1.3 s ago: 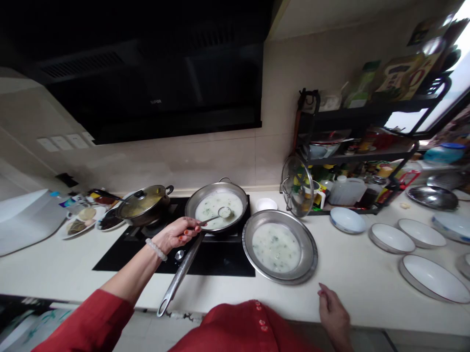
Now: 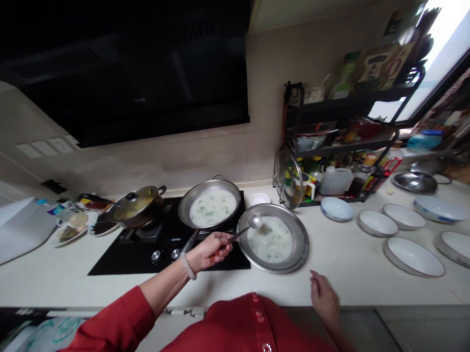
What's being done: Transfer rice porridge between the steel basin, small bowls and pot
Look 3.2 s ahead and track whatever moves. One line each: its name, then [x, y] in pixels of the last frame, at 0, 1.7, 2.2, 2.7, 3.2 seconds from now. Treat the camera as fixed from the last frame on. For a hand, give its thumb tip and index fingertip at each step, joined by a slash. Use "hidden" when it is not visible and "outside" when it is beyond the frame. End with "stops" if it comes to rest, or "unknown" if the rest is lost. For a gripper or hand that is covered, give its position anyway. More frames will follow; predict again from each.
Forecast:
steel ladle: [249, 226] [210, 212] [218, 207] [234, 213] [251, 218]
left hand: [233, 244]/[235, 242] [194, 223]/[195, 219] [200, 220]/[203, 217] unknown

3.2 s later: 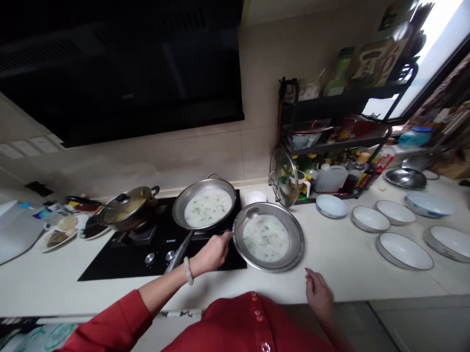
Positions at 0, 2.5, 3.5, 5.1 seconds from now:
steel ladle: [246, 218] [218, 210] [245, 219] [205, 208]
left hand: [227, 248]/[235, 241] [199, 225]/[200, 222] [229, 239]/[231, 239] [188, 218]/[190, 215]
right hand: [309, 278]/[304, 270] [275, 263]/[278, 262] stops

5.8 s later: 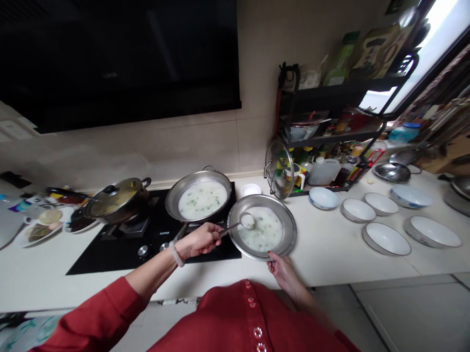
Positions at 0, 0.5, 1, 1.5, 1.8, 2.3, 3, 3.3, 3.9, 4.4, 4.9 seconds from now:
steel ladle: [240, 224] [226, 205] [187, 207] [182, 208] [183, 207] [211, 216] [212, 204] [192, 200] [193, 202] [192, 202] [212, 201]
left hand: [221, 238]/[224, 238] [206, 229]/[212, 228] [173, 222]/[175, 223] [166, 217]/[167, 216] [164, 218]/[165, 216] [190, 225]/[194, 221] [196, 221]/[195, 223] [181, 216]/[182, 216] [178, 212]/[179, 207] [175, 211]/[177, 205] [191, 210]/[195, 206]

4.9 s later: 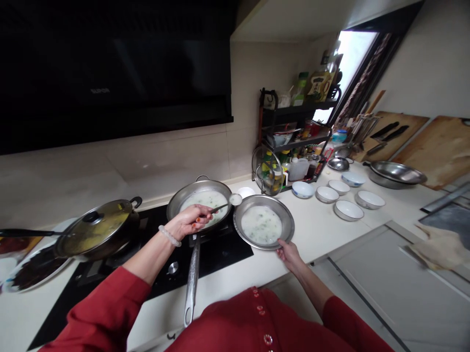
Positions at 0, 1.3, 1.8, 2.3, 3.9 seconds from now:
steel ladle: [228, 203] [205, 207] [207, 207] [209, 207] [227, 202]
left hand: [211, 215]/[213, 211] [199, 223]/[200, 219] unknown

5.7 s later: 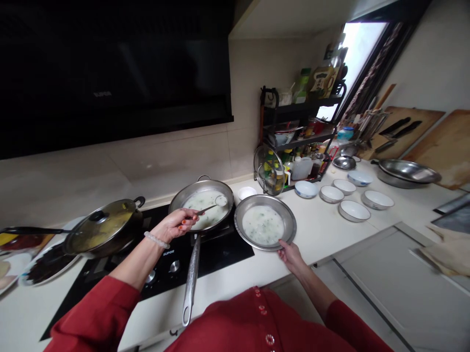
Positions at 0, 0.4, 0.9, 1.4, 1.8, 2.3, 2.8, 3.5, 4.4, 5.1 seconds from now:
steel ladle: [214, 204] [239, 210] [248, 211] [205, 199] [204, 207] [207, 205] [211, 203] [248, 214] [206, 212] [209, 210]
left hand: [196, 217]/[200, 211] [224, 222]/[226, 220] [231, 233]/[236, 231] [197, 216]/[200, 214] [201, 217]/[200, 215] unknown

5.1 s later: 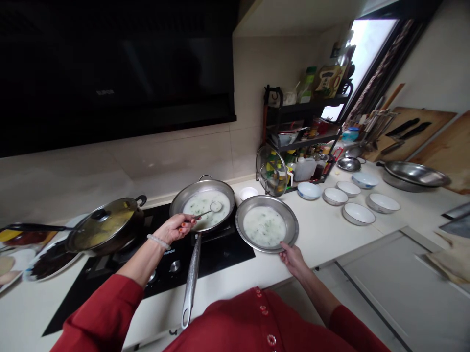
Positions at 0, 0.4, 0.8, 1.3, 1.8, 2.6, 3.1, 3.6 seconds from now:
steel ladle: [210, 210] [215, 205] [238, 210] [250, 211] [207, 206] [206, 211] [209, 207] [238, 214]
left hand: [194, 220]/[197, 215] [198, 217]/[201, 211] [220, 223]/[222, 219] [230, 232]/[236, 230] [195, 223]/[197, 222] [187, 222]/[190, 218] [190, 220]/[193, 216] [220, 225]/[223, 223]

